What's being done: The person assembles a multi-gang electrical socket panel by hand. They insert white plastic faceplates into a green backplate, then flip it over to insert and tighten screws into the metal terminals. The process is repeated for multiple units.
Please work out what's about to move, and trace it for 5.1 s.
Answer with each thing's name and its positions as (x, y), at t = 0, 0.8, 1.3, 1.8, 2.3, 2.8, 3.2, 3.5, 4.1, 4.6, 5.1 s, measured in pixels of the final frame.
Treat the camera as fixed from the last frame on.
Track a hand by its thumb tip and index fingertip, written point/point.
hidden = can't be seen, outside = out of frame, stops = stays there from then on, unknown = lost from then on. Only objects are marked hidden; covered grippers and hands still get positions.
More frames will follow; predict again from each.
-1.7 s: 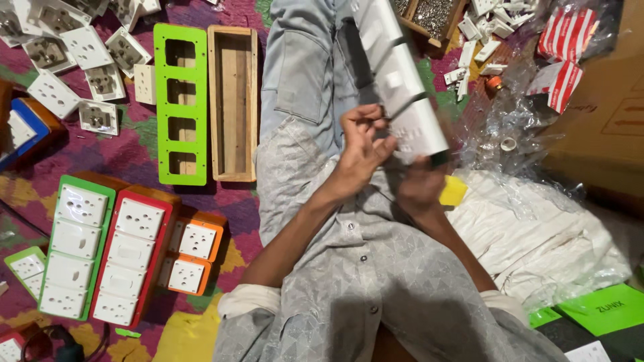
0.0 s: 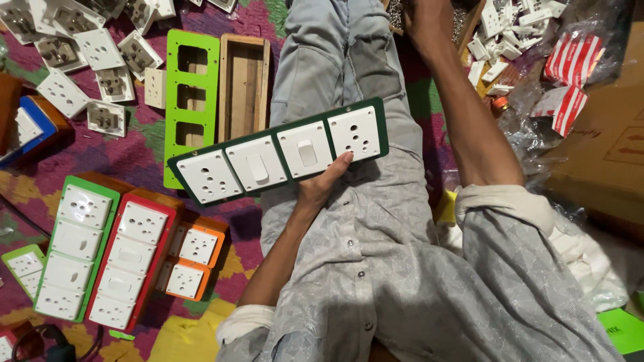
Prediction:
dark green panel with white sockets and switches: (279, 156) (278, 159) (278, 163) (281, 180) (280, 173) (298, 153) (300, 169) (320, 180) (314, 146) (318, 151) (319, 151)
left hand: (349, 159)/(343, 149) (348, 159)/(342, 147) (352, 163)/(346, 153) (356, 161)/(327, 124) (354, 162)/(330, 127) (360, 213)/(364, 195) (364, 194)/(375, 139) (357, 207)/(352, 140) (293, 75)/(347, 65) (306, 83)/(345, 74) (308, 85)/(342, 81)
right hand: (400, 5)/outside outside (392, 121)/(391, 114) (387, 130)/(387, 123) (380, 124)/(377, 127) (390, 123)/(378, 140) (389, 138)/(374, 153) (416, 134)/(399, 162) (435, 33)/(433, 26) (426, 34)/(428, 29) (366, 83)/(365, 72)

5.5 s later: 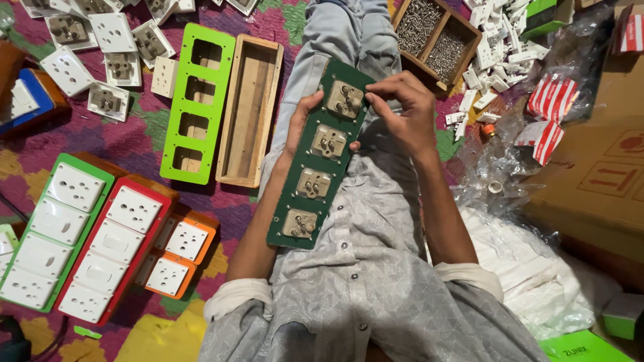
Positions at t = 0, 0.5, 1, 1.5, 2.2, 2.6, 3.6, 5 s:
dark green panel with white sockets and switches: (322, 156) (323, 156) (320, 155) (319, 157) (318, 157) (318, 157) (310, 151) (307, 150)
left hand: (319, 92)/(350, 92) (321, 93)/(352, 95) (316, 93)/(347, 91) (315, 94)/(346, 92) (313, 95)/(345, 91) (312, 95)/(344, 92) (361, 163)/(374, 111) (365, 151)/(377, 128)
right hand: (370, 96)/(370, 86) (369, 96)/(377, 88) (363, 106)/(366, 89) (364, 107)/(374, 100) (364, 111)/(378, 89) (361, 112)/(371, 94) (420, 42)/(421, 40) (382, 139)/(400, 130)

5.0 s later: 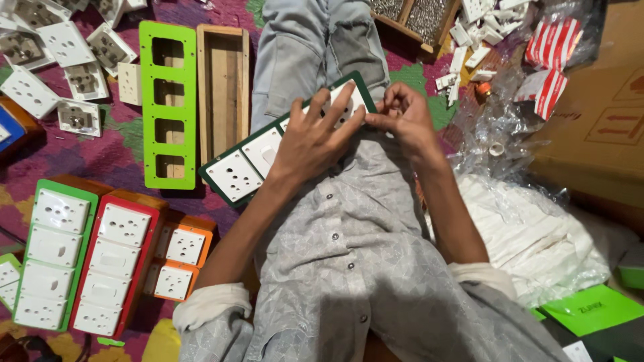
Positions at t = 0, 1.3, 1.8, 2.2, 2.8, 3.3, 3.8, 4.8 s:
dark green panel with white sockets and switches: (289, 139) (284, 105) (313, 168) (317, 175) stops
left hand: (350, 131)/(359, 105) (315, 73)/(312, 13) (323, 108)/(346, 89) (331, 118)/(350, 99) (334, 119)/(353, 102) (333, 120)/(354, 103) stops
right hand: (367, 115)/(385, 102) (425, 24)/(428, 15) (420, 22)/(423, 19) (415, 35)/(416, 32) (370, 108)/(367, 97) (369, 107)/(363, 98) (371, 113)/(366, 106) (372, 109)/(364, 100)

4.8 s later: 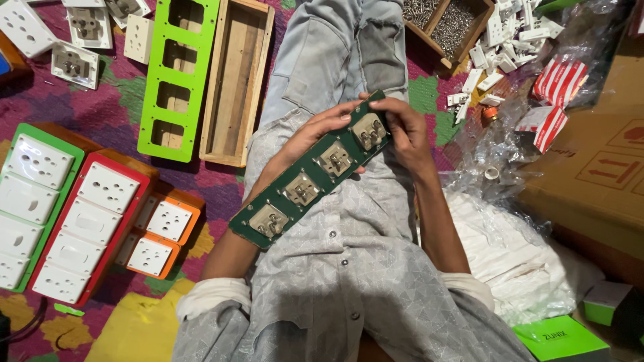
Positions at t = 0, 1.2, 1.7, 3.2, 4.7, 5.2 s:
dark green panel with white sockets and switches: (314, 171) (279, 156) (213, 80) (214, 100) stops
lime green plate with four cutouts: (177, 73) (177, 73) (177, 73) (187, 63) (172, 59) (196, 66)
long wooden box with orange varnished sides: (178, 76) (178, 76) (178, 76) (193, 67) (192, 67) (219, 78)
left hand: (344, 119)/(367, 104) (303, 97)/(313, 60) (272, 45)/outside (176, 97)/(157, 91) (160, 68)/(154, 55) (183, 66)/(165, 43)
right hand: (386, 113)/(379, 103) (424, 109)/(405, 91) (421, 101)/(402, 90) (412, 93)/(400, 90) (409, 94)/(401, 90) (246, 166)/(257, 97)

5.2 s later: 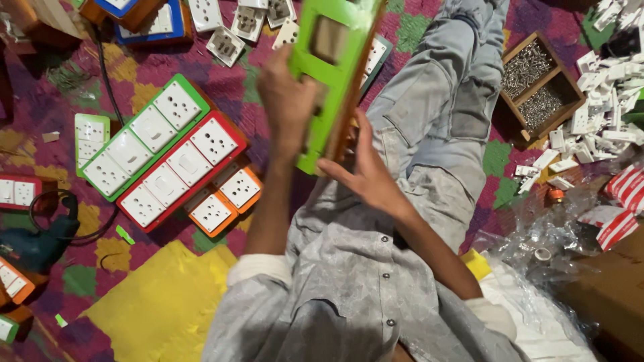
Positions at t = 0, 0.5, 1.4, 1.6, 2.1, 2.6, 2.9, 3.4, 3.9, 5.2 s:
lime green plate with four cutouts: (330, 70) (353, 78) (293, 61) (293, 68) (435, 128) (438, 151) stops
long wooden box with orange varnished sides: (348, 82) (388, 66) (299, 60) (298, 72) stops
white square socket: hidden hidden outside outside outside outside outside outside outside (264, 42)
left hand: (308, 71)/(303, 51) (328, 127)/(351, 75) (318, 78)/(287, 25) (322, 83)/(282, 37) (438, 161)/(453, 82) (281, 20)/(266, 13) (271, 32)/(267, 23) outside outside (268, 42)/(251, 18)
right hand: (330, 161)/(359, 109) (400, 144)/(422, 69) (446, 142)/(432, 137) (442, 145)/(429, 140) (504, 144)/(514, 123) (498, 153)/(501, 145) (496, 152)/(497, 149) (497, 151)/(500, 150) (491, 157)/(495, 155) (492, 154)/(495, 154)

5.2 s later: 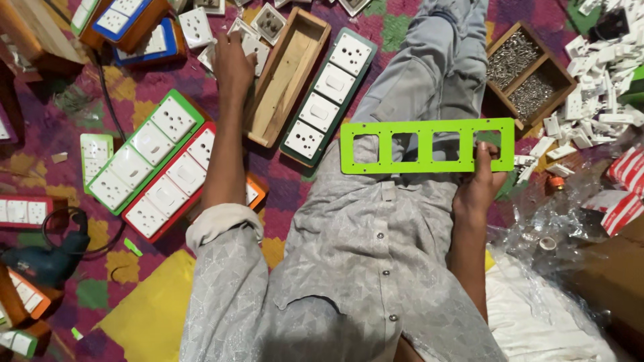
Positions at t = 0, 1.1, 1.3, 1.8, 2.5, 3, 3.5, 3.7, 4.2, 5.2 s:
lime green plate with four cutouts: (428, 146) (428, 147) (429, 147) (444, 155) (458, 167) (467, 152) (458, 150) (451, 148) (449, 148) (474, 154)
white square socket: (253, 53) (365, 148) (365, 148) (368, 158) (383, 169) (408, 155) (405, 154) (405, 154) (407, 148) (405, 160)
left hand: (257, 53)/(239, 31) (353, 148)/(340, 141) (352, 152)/(333, 124) (353, 161)/(356, 125) (392, 194)/(401, 135) (413, 184)/(427, 124) (409, 173)/(419, 126) (411, 171)/(418, 125) (410, 143)/(415, 117) (413, 156)/(414, 131)
right hand: (483, 145)/(486, 144) (489, 148)/(489, 147) (490, 149)/(482, 146) (515, 162)/(497, 156) (524, 176)/(510, 166) (523, 73)/(526, 68) (517, 73)/(520, 67) (510, 72)/(514, 71) (508, 49)/(520, 39) (429, 157)/(432, 153)

